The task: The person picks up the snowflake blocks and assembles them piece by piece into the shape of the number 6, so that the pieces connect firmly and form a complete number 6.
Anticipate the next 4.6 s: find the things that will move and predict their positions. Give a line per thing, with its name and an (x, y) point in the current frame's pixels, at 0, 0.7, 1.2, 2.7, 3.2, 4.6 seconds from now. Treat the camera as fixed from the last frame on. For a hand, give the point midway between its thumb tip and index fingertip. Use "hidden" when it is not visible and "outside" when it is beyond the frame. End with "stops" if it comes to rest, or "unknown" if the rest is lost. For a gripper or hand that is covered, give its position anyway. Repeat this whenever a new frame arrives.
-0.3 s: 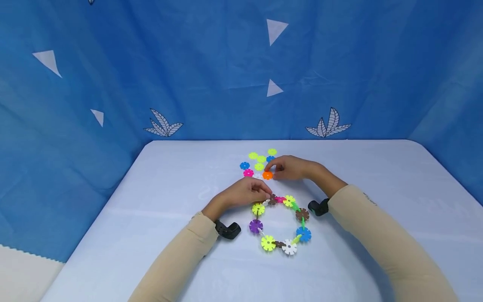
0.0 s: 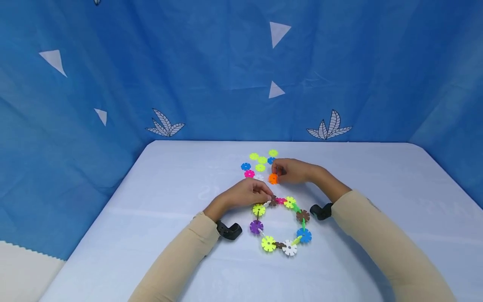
orange snowflake block: (273, 179) (281, 195) (277, 198) stops
blue snowflake block: (271, 160) (271, 160) (271, 160) (271, 160) (281, 169) (283, 194)
right hand: (276, 180) (283, 197) (279, 200) (275, 164) (281, 172) (284, 191)

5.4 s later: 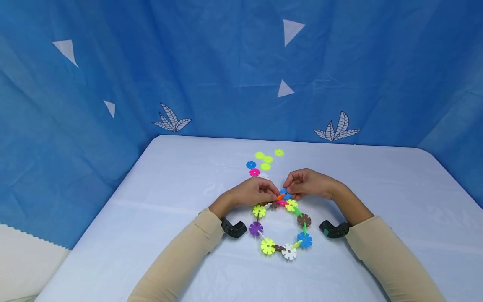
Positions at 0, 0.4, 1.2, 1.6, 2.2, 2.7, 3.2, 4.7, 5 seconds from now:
neon yellow snowflake block: (279, 153) (279, 153) (279, 153) (282, 161) (291, 177) (289, 188) (289, 188) (285, 189) (285, 189)
right hand: (287, 192) (286, 191) (277, 157) (282, 162) (292, 176) (292, 189) (290, 190) (285, 169) (271, 159)

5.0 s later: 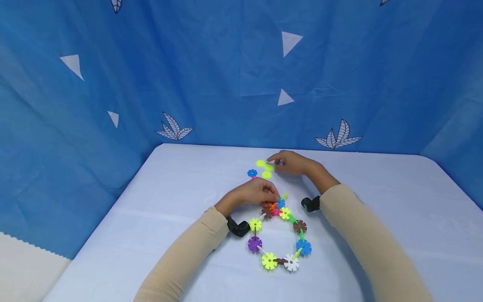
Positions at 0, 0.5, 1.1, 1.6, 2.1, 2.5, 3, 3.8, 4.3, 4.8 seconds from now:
neon yellow snowflake block: (269, 167) (280, 175) (291, 191) (289, 191) (287, 191) stops
neon yellow snowflake block: (266, 175) (266, 175) (266, 175) (266, 175) (266, 175) (266, 175) (266, 175) (266, 173) (277, 177) (294, 187)
right hand: (272, 166) (282, 175) (290, 189) (289, 190) (287, 189) (286, 190) (287, 191) (265, 175) (276, 177) (296, 189)

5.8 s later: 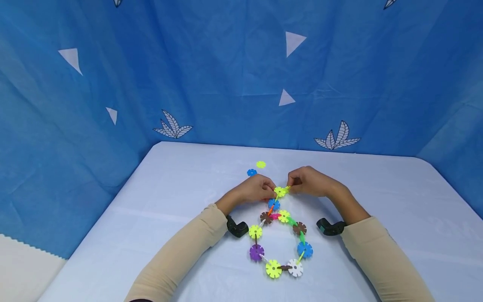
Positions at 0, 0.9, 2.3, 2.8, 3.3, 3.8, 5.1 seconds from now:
white snowflake block: hidden hidden (266, 183) (288, 180) (292, 190) (290, 189) (288, 190)
right hand: (290, 193) (288, 194) (266, 188) (288, 178) (292, 188) stops

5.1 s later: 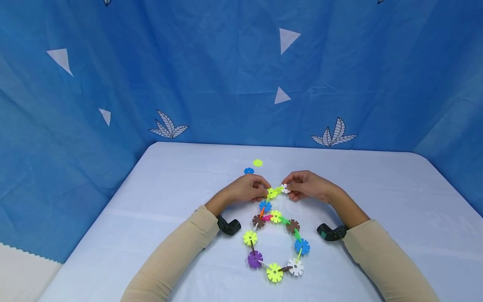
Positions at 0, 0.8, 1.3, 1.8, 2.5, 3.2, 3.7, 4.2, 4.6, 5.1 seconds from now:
neon yellow snowflake block: (268, 200) (267, 201) (267, 200) (267, 200) (263, 203) (262, 203) (261, 203) stops
neon yellow snowflake block: (272, 194) (270, 195) (270, 195) (270, 194) (266, 196) (265, 196) (263, 197) stops
neon yellow snowflake block: (278, 190) (277, 191) (277, 191) (277, 191) (272, 192) (271, 191) (269, 192) stops
white snowflake block: (285, 189) (283, 190) (285, 189) (284, 189) (279, 191) (277, 190) (276, 190) (271, 188) stops
neon yellow snowflake block: (258, 163) (258, 163) (258, 163) (258, 163) (258, 162) (288, 181) (285, 190) (279, 188) stops
right hand: (285, 188) (285, 188) (287, 187) (286, 180) (257, 165) (289, 181) (288, 192) (283, 191) stops

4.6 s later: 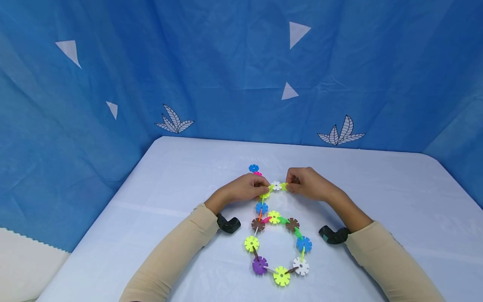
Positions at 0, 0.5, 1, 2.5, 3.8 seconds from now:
blue snowflake block: (254, 169) (254, 169) (254, 169) (279, 168) (294, 190)
right hand: (288, 188) (287, 189) (291, 189) (282, 168) (297, 190)

